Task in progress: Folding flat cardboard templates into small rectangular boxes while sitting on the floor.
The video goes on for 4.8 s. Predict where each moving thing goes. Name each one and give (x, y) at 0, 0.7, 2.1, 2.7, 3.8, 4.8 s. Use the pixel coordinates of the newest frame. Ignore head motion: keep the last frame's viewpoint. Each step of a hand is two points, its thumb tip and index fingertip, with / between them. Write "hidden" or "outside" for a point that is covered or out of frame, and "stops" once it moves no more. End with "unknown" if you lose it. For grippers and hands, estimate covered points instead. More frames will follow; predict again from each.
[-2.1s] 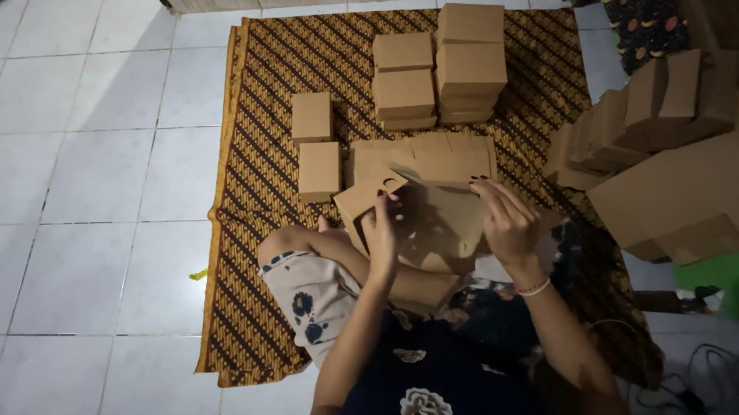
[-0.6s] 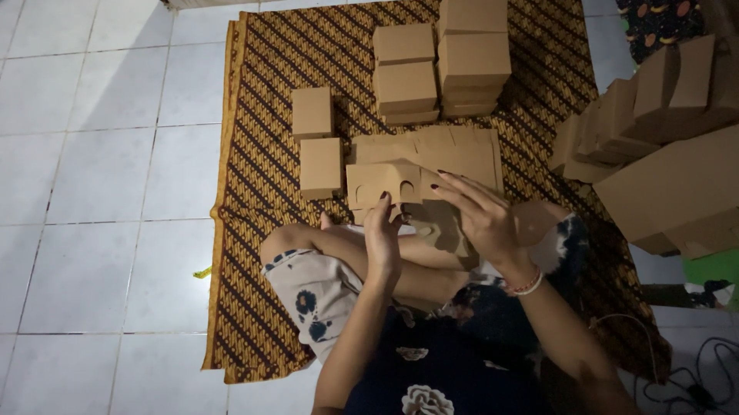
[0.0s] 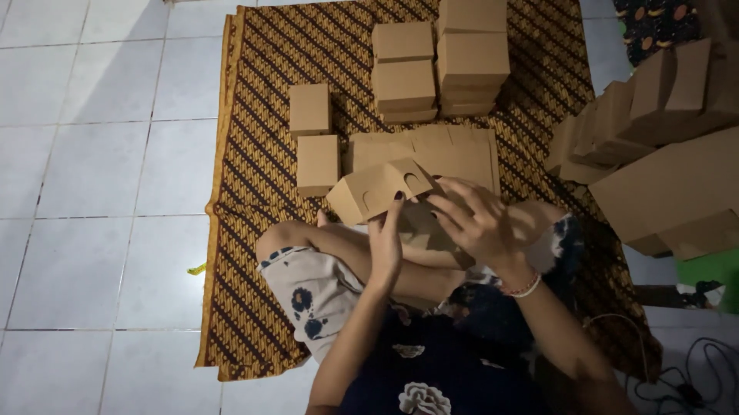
brown cardboard box: (404, 207) (406, 210) (418, 211) (418, 212) (423, 210) (422, 207)
left hand: (402, 197)/(406, 192) (412, 212)/(405, 194) (433, 208)/(428, 209) (420, 198)/(420, 216) (427, 199)/(421, 192) (413, 199)/(415, 198)
right hand: (437, 202)/(431, 194) (428, 200)/(427, 196) (445, 187)/(443, 184) (443, 186)/(443, 186) (438, 190)/(442, 191) (444, 189)/(442, 187)

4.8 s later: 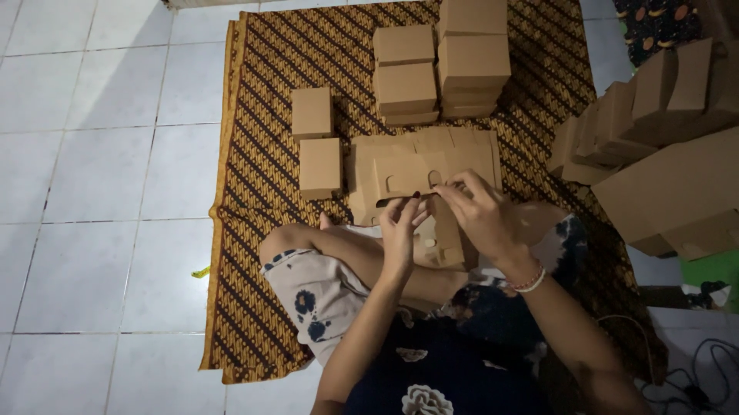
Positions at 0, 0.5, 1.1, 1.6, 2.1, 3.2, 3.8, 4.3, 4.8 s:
brown cardboard box: (423, 207) (408, 194) (434, 195) (460, 198) (473, 171) (423, 209) (411, 211) (401, 208) (399, 202)
left hand: (414, 200)/(415, 199) (388, 186)/(399, 195) (365, 200)/(384, 195) (386, 200)/(406, 192) (339, 204)/(339, 184) (388, 204)/(381, 196) (367, 204)/(366, 201) (366, 199)/(357, 194) (372, 211)/(364, 195)
right hand: (445, 190)/(442, 187) (462, 192)/(437, 175) (483, 213)/(505, 181) (518, 184)/(519, 147) (544, 153)/(548, 151) (470, 215)/(471, 191) (465, 209)/(438, 198) (455, 226)/(425, 202) (426, 246)/(421, 196)

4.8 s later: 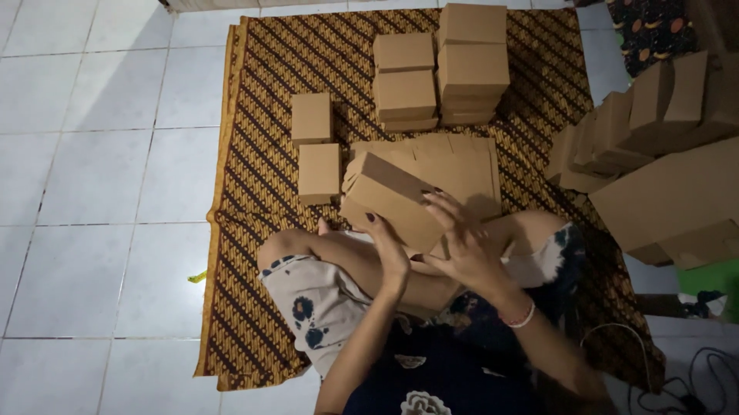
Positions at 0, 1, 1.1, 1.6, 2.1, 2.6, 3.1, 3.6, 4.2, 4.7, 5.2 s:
brown cardboard box: (398, 205) (400, 193) (402, 195) (418, 163) (387, 46) (396, 47) (397, 40) stops
die-cut cardboard box template: (432, 173) (432, 173) (432, 173) (432, 173) (432, 173) (432, 173) (432, 173) (432, 173) (419, 145) (549, 39) (481, 111)
left hand: (371, 214)/(363, 198) (367, 210)/(348, 190) (373, 216)/(351, 195) (392, 237)/(372, 212) (412, 246)/(403, 237) (413, 250)/(406, 242) (410, 244)/(403, 236) (410, 239)/(401, 237) (412, 245)/(402, 241) (415, 246)/(404, 228) (451, 194)/(396, 151)
right hand: (424, 249)/(421, 200) (434, 245)/(469, 197) (444, 247)/(478, 210) (449, 189)/(444, 183) (410, 55)/(412, 69) (419, 49)/(425, 58) (403, 72)/(412, 77) (466, 181)/(478, 175) (458, 169)/(470, 171) (458, 146)/(452, 139) (432, 181)/(430, 170)

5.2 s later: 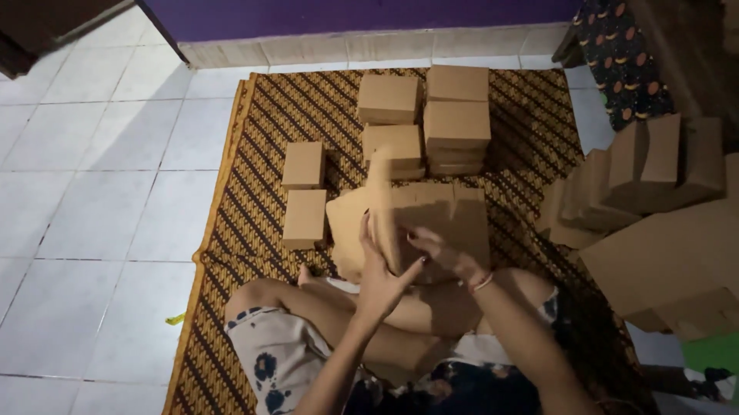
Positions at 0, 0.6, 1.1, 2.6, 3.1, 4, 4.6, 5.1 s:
die-cut cardboard box template: (383, 217) (410, 227) (410, 221) (398, 202) (396, 204) (398, 202) (377, 208) (376, 211)
left hand: (419, 261)/(364, 213) (357, 232)/(369, 218) (395, 208)/(388, 227) (411, 212)/(411, 200) (411, 210)/(405, 200) (371, 204)/(368, 205) (424, 239)/(414, 230) (421, 233)/(411, 226)
right hand: (415, 236)/(416, 223) (446, 190)/(450, 174) (437, 190)/(434, 187) (419, 202)/(421, 199) (419, 203)/(419, 201) (463, 182)/(464, 181) (404, 236)/(409, 211) (410, 217)/(412, 216)

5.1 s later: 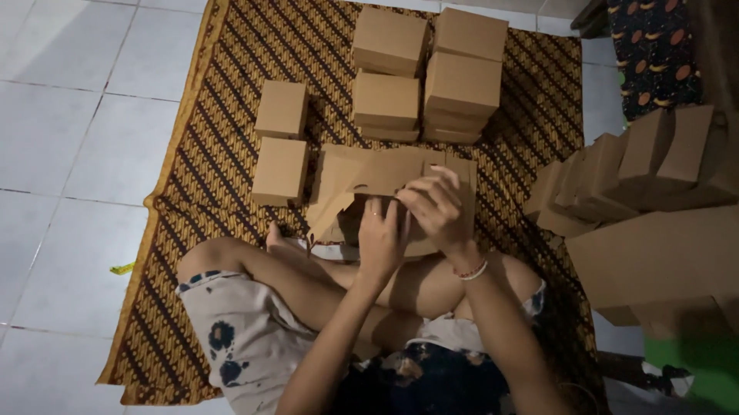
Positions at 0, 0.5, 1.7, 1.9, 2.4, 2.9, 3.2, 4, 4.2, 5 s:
die-cut cardboard box template: (372, 194) (367, 214) (357, 205) (357, 205) (356, 205) (348, 201) (349, 197) (359, 201) (359, 207) (364, 207)
left hand: (408, 213)/(398, 203) (402, 209)/(406, 209) (389, 201)/(394, 202) (392, 200)/(395, 199) (386, 200)/(388, 198) (369, 188)/(372, 191) (373, 195)/(383, 193) (393, 196)/(402, 195) (383, 194)/(395, 195) (365, 191)/(352, 202)

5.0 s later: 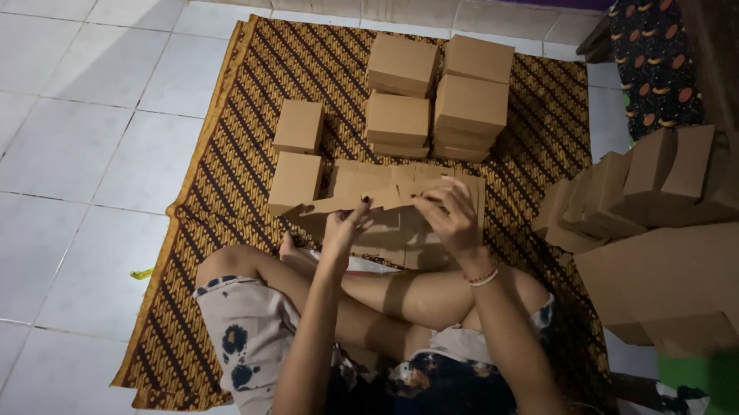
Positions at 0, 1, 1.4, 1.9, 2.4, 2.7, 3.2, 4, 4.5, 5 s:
die-cut cardboard box template: (369, 213) (378, 219) (378, 222) (379, 222) (378, 223) (370, 218) (371, 222) (378, 229) (375, 230) (380, 221)
left hand: (370, 199)/(358, 210) (378, 239)/(396, 216) (377, 232)/(394, 215) (385, 227)/(390, 218) (368, 236)/(377, 222) (381, 233)/(383, 220) (373, 233)/(374, 212) (411, 236)/(403, 234) (368, 220)/(371, 231) (375, 220)/(374, 210)
right hand: (414, 197)/(415, 197) (421, 192)/(424, 193) (418, 195)/(421, 194) (418, 199)/(417, 196) (419, 200)/(420, 200) (410, 207)/(408, 206) (392, 243)/(391, 232) (408, 207)/(408, 210) (398, 213)/(400, 214) (406, 203)/(410, 203)

